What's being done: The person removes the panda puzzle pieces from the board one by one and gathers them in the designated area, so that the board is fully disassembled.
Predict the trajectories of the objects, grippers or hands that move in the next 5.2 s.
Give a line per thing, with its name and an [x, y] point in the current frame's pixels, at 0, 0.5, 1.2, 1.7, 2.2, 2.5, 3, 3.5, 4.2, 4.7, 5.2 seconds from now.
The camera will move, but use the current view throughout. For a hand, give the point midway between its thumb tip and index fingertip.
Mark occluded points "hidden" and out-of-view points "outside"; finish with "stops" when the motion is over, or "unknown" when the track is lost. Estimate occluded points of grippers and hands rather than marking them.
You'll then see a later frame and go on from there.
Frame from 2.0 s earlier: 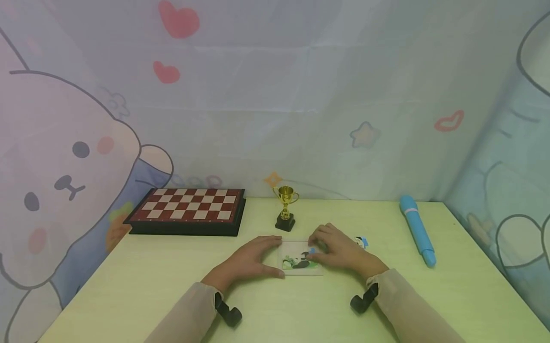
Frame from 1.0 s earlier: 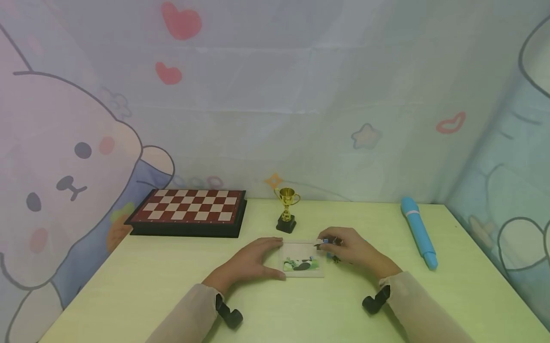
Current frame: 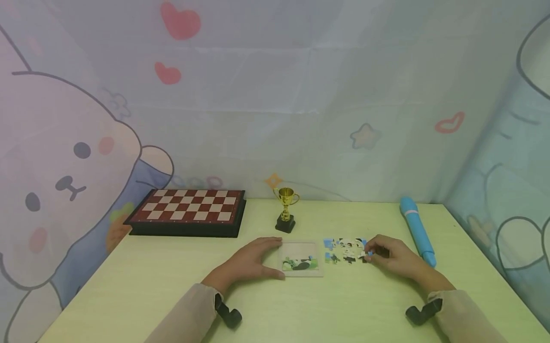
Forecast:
right hand: [359, 249] [359, 248] [334, 244] [286, 256] [284, 259] [284, 259] [283, 257] [285, 252] [286, 249] [287, 245] [286, 250]

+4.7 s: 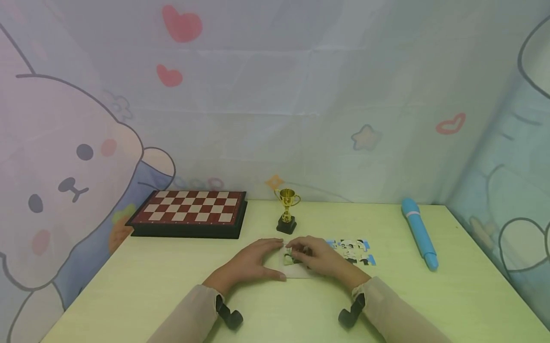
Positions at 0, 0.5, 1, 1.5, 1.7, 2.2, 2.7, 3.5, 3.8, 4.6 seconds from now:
green and white puzzle piece: [290, 258] [290, 259] [289, 258] [291, 258] [291, 254] [292, 254] [338, 267] [340, 278] [339, 279] hidden
right hand: [288, 246] [287, 251] [287, 249] [290, 248] [290, 245] [291, 244] [332, 253] [331, 262] [329, 260] [298, 257]

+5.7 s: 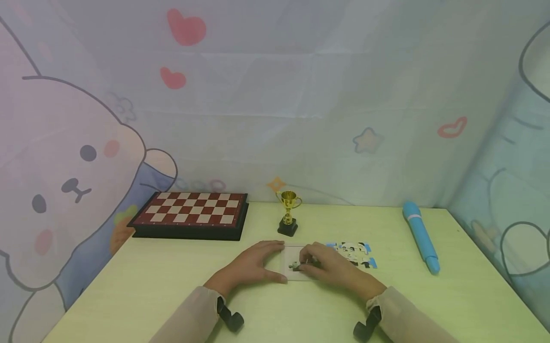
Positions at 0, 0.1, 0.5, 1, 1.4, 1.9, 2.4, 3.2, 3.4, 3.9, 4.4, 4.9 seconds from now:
black panda body puzzle piece: [297, 266] [297, 266] [300, 264] [340, 264] [360, 276] [360, 281] stops
right hand: [298, 259] [298, 259] [300, 256] [337, 256] [355, 265] [355, 270] [354, 271] [353, 267] [344, 265] [313, 260] stops

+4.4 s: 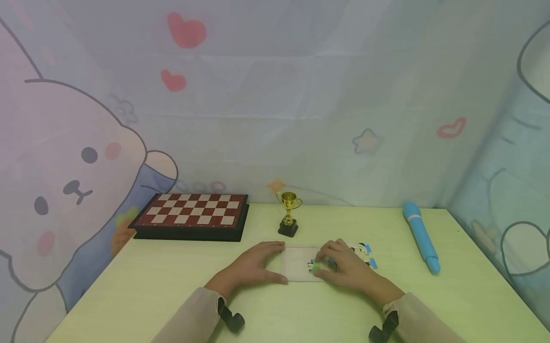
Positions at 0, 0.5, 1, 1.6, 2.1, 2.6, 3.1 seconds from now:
green corner puzzle piece: [315, 266] [314, 266] [313, 268] [321, 260] [365, 260] [382, 275] [380, 282]
right hand: [311, 262] [311, 262] [311, 261] [319, 253] [355, 255] [374, 265] [374, 272]

